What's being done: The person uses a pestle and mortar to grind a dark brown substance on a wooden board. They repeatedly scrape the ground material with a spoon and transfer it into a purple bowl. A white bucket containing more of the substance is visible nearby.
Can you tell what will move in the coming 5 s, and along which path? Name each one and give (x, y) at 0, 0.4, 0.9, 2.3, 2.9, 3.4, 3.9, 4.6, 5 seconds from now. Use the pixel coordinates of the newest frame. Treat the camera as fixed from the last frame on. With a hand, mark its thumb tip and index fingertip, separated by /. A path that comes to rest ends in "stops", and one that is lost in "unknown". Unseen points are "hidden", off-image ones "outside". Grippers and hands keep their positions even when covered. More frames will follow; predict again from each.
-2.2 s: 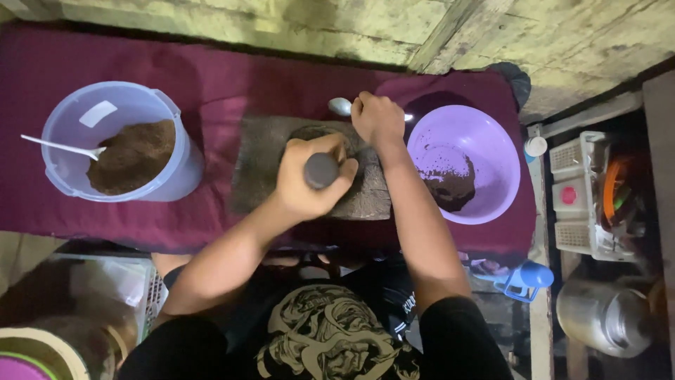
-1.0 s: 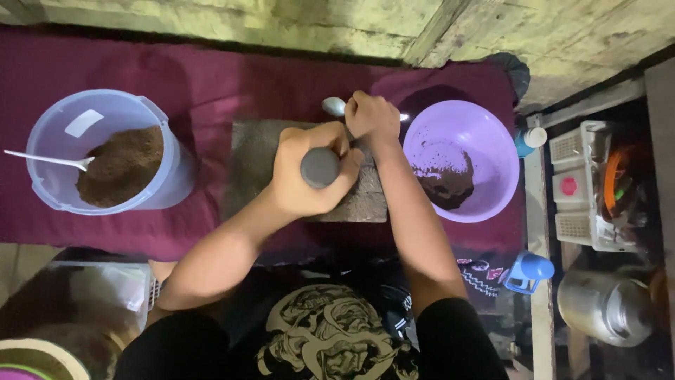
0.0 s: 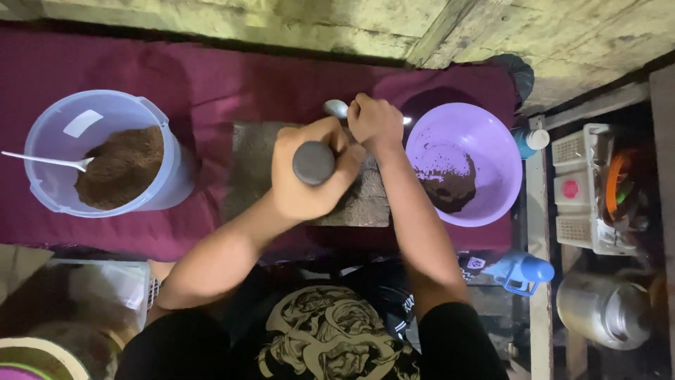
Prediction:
dark pestle: (313, 164) (324, 153) (282, 173) (337, 155) (316, 124) (267, 145) (319, 170) (320, 183) (308, 150)
left hand: (352, 143)/(334, 166) (347, 141)/(333, 161) (307, 152)/(298, 175) (355, 144)/(345, 157) (332, 118)/(325, 131) (294, 135)/(294, 155) (342, 168)/(334, 182) (355, 167)/(331, 190) (335, 140)/(322, 161)

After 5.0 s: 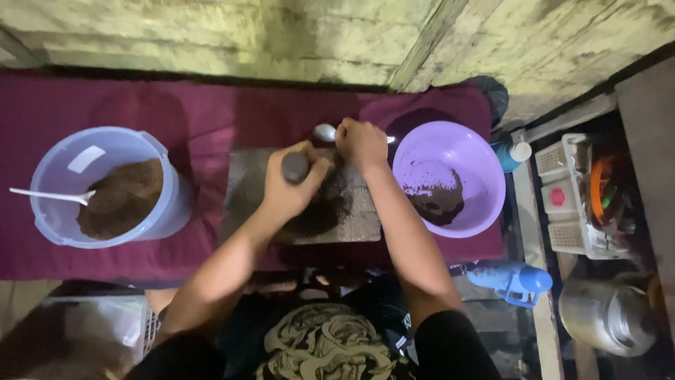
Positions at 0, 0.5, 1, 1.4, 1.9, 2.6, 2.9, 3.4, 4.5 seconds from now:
dark pestle: (296, 168) (330, 148) (290, 144) (272, 183) (265, 204) (346, 182) (326, 160) (304, 149) (256, 187)
left hand: (321, 158)/(310, 177) (348, 144)/(339, 156) (311, 139)/(307, 151) (296, 167)/(287, 186) (301, 185)/(287, 207) (359, 181)/(352, 187) (349, 157)/(336, 170) (335, 140)/(319, 160) (296, 164)/(288, 183)

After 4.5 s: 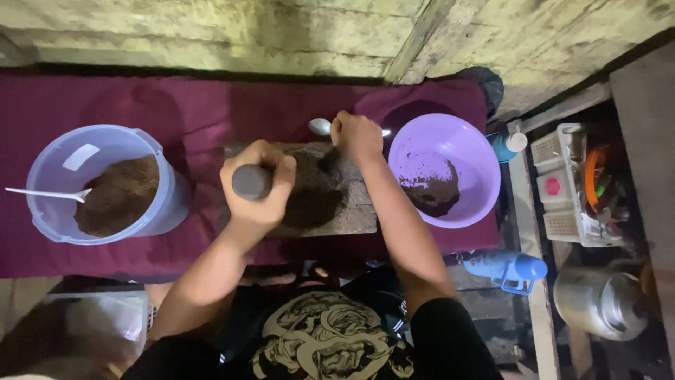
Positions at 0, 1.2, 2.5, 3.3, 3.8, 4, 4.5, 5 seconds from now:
dark pestle: (252, 183) (318, 192) (283, 127) (277, 120) stops
metal spoon: (341, 129) (340, 128) (342, 124) (341, 157) (335, 178) (333, 182) (335, 175) (334, 176)
left hand: (291, 159)/(284, 178) (333, 189)/(327, 195) (300, 85)/(291, 95) (267, 74)/(267, 79) (271, 76)/(272, 81) (266, 77)/(265, 79) stops
right hand: (335, 124)/(340, 132) (336, 123)/(339, 131) (339, 123)/(341, 128) (346, 163)/(339, 152) (342, 177)/(329, 170) stops

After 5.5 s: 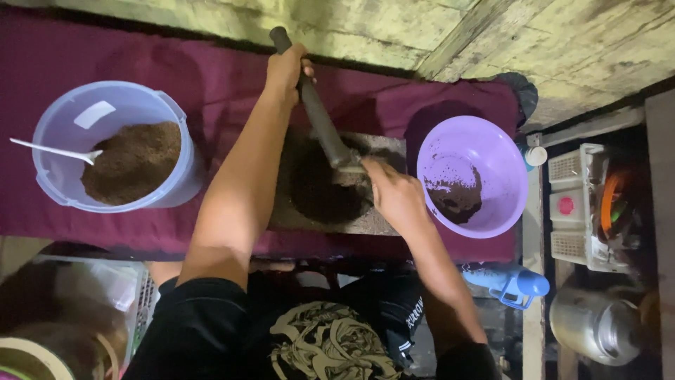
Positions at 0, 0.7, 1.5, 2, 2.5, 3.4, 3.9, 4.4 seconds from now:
metal spoon: (368, 172) (360, 177) (366, 170) (365, 171) (360, 172) (358, 179) (387, 171) (377, 177)
left hand: (306, 53)/(303, 58) (306, 55)/(303, 58) (303, 47)/(288, 37) (300, 48)/(293, 36) (299, 47)/(296, 48) (300, 42)/(297, 49) (294, 36)/(292, 48) (293, 37)/(294, 46)
right hand: (378, 176)/(364, 163) (375, 181)/(359, 169) (388, 178)/(364, 162) (383, 168)/(362, 161) (380, 176)/(355, 165) (373, 178)/(350, 170) (392, 183)/(392, 182) (379, 188)/(380, 184)

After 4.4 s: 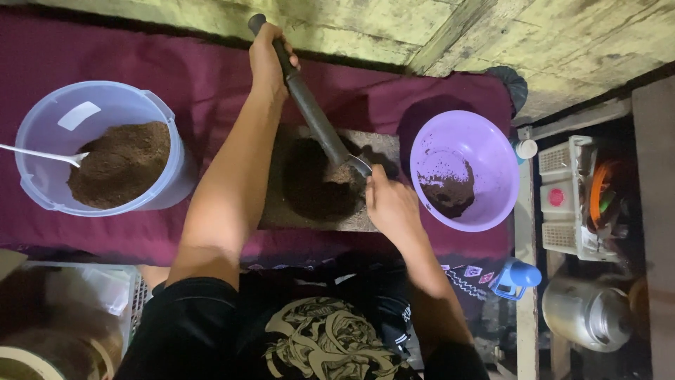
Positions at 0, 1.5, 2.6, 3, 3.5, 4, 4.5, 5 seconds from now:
metal spoon: (370, 172) (370, 174) (369, 179) (362, 172) (366, 168) (346, 191) (356, 191) (367, 191)
right hand: (372, 184)/(373, 180) (371, 187)/(373, 182) (376, 192)/(376, 190) (365, 173)/(366, 170) (373, 174)/(369, 174) (345, 191)/(329, 177) (331, 187)/(318, 177) (377, 199)/(348, 179)

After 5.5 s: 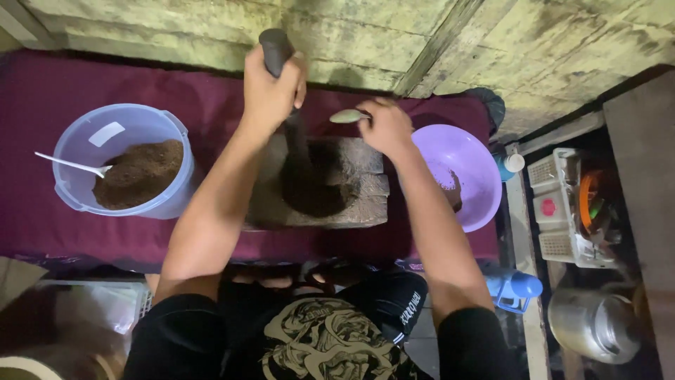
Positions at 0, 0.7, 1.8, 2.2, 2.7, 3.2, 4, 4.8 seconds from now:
dark pestle: (290, 109) (272, 153) (309, 157) (305, 173) (321, 155) (321, 142) (345, 146) (311, 175)
metal spoon: (363, 115) (348, 121) stops
left hand: (299, 59)/(294, 93) (284, 130)/(285, 144) (328, 145)/(322, 161) (341, 152)/(320, 180) (351, 138)/(332, 161) (345, 127)/(330, 149) (360, 150)/(352, 153) (341, 157)/(328, 177)
right hand: (366, 122)/(358, 112) (352, 123)/(351, 127) (354, 126)/(356, 132) stops

